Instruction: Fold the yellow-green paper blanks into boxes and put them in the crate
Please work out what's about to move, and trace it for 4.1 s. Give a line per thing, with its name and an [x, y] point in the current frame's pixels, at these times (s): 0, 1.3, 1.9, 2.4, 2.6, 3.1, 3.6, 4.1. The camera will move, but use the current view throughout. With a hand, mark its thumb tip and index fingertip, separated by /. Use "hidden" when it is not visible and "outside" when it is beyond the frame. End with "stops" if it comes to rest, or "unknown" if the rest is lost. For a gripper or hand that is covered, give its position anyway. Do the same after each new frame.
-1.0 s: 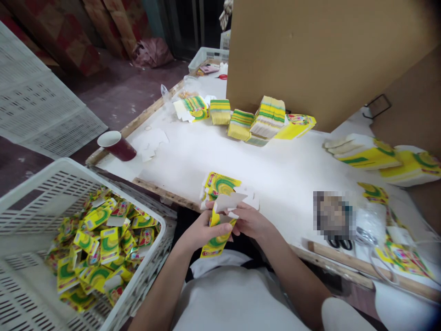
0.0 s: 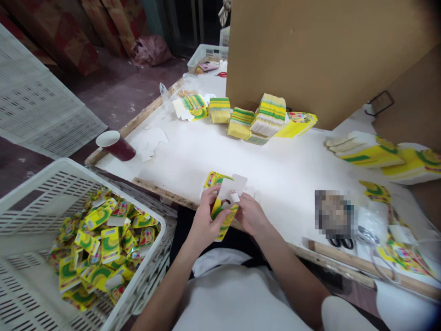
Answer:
left hand: [229, 209]/[221, 188] [231, 219]/[221, 189] [233, 218]/[222, 188] unknown
right hand: [229, 192]/[222, 194] [234, 191]/[232, 187] [236, 190]/[231, 188] [227, 209]/[217, 192] [233, 214]/[213, 198] [225, 210]/[213, 190] [235, 194]/[233, 194] [232, 196]/[214, 194]

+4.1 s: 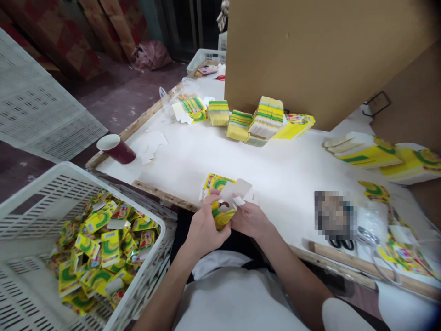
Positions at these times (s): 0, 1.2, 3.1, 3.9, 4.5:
yellow-green paper box: [224, 210] [221, 210] hidden [82, 255] [82, 255]
yellow-green paper box: [219, 183] [219, 183] [223, 188] [182, 207] [209, 203]
left hand: [226, 221]/[219, 199] [219, 222]/[217, 202] [140, 222]/[124, 206] [172, 201]/[191, 200] [198, 209]/[185, 182]
right hand: [230, 197]/[213, 196] [224, 214]/[226, 181] [242, 200]/[236, 190] [198, 243]/[198, 214] [230, 203]/[219, 203]

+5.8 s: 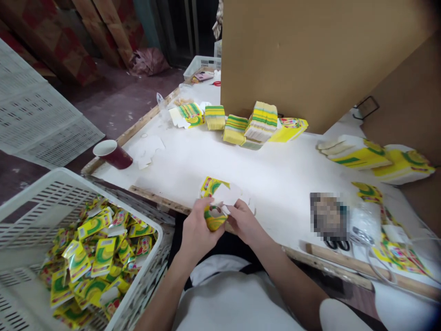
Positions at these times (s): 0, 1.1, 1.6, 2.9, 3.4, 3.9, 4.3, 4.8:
yellow-green paper box: [216, 212] [213, 214] [207, 216] hidden hidden hidden hidden hidden
yellow-green paper box: [213, 187] [213, 187] [213, 187] [192, 206] [207, 205] [223, 205] [242, 202] [242, 214]
left hand: [221, 218]/[210, 199] [214, 222]/[211, 204] [207, 225]/[205, 204] [196, 193]/[207, 192] unknown
right hand: [222, 205]/[217, 201] [223, 224]/[211, 219] [212, 225]/[209, 197] [216, 202]/[213, 205] unknown

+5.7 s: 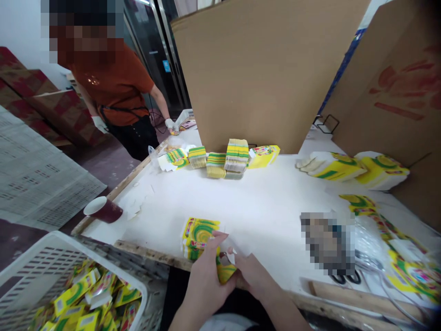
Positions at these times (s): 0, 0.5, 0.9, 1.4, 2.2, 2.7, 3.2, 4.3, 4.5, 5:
yellow-green paper box: [225, 267] [219, 262] [221, 256] [219, 260] [220, 260] [216, 258] [216, 256] [220, 261] [215, 261] hidden
left hand: [229, 272]/[226, 238] [219, 262]/[218, 237] [225, 263]/[217, 236] [230, 262]/[214, 239] [219, 256]/[221, 240] [220, 257]/[215, 241] [222, 264]/[224, 252] [222, 273]/[218, 247] [222, 270]/[216, 244] unknown
right hand: [223, 250]/[217, 237] [229, 260]/[226, 258] [235, 265]/[236, 256] [238, 255]/[226, 253] [232, 261]/[231, 263] [227, 257]/[224, 247] [215, 274]/[215, 232] [235, 274]/[221, 262] [227, 267]/[214, 245] [226, 242]/[218, 228]

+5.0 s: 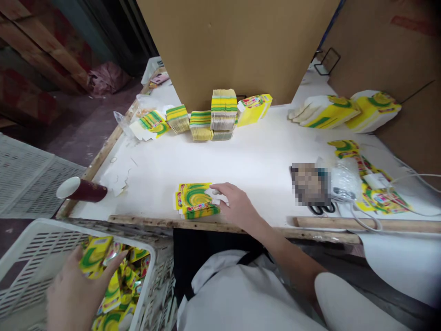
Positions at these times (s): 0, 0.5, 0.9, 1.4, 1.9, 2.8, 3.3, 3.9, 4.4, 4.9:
yellow-green paper box: [195, 197] [193, 201] [161, 230] [188, 213] [192, 214] [201, 221] [206, 220] [197, 216] [193, 218] [88, 273]
right hand: [220, 200]/[210, 188] [216, 212]/[207, 195] [184, 262]/[182, 231] [213, 213]/[206, 215] [206, 220]/[195, 220] [214, 215]/[211, 210] [204, 229]/[198, 198] [214, 220]/[196, 212] [208, 223]/[199, 193] [214, 205]/[204, 200]

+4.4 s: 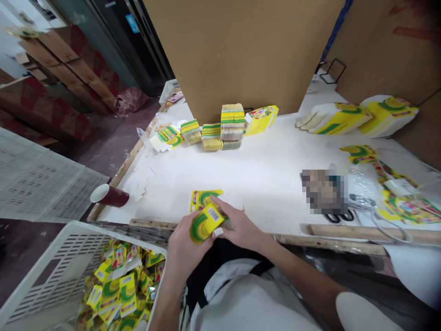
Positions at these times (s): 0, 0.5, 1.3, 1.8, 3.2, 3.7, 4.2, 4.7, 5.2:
yellow-green paper box: [205, 222] [114, 269] hidden hidden hidden hidden hidden hidden hidden
yellow-green paper box: [205, 198] [207, 203] [182, 227] [207, 214] [217, 228] [210, 220] [208, 224] [126, 249] hidden
yellow-green paper box: hidden hidden [203, 201] [203, 201] [203, 201] [203, 201] [203, 201] [203, 201] [198, 215]
left hand: [206, 232]/[198, 214] [178, 233]/[167, 222] [177, 219]/[186, 214] [180, 225]/[172, 211] [222, 234]/[216, 217] [215, 229]/[205, 209] [214, 233]/[208, 214] [151, 251]/[127, 243] [187, 225]/[183, 210]
right hand: [220, 227]/[210, 197] [225, 211]/[215, 205] [204, 254]/[198, 233] [228, 214]/[221, 212] [215, 216]/[210, 209] [222, 219]/[209, 201] [219, 229]/[209, 226] [227, 209]/[216, 200] [216, 226]/[214, 210]

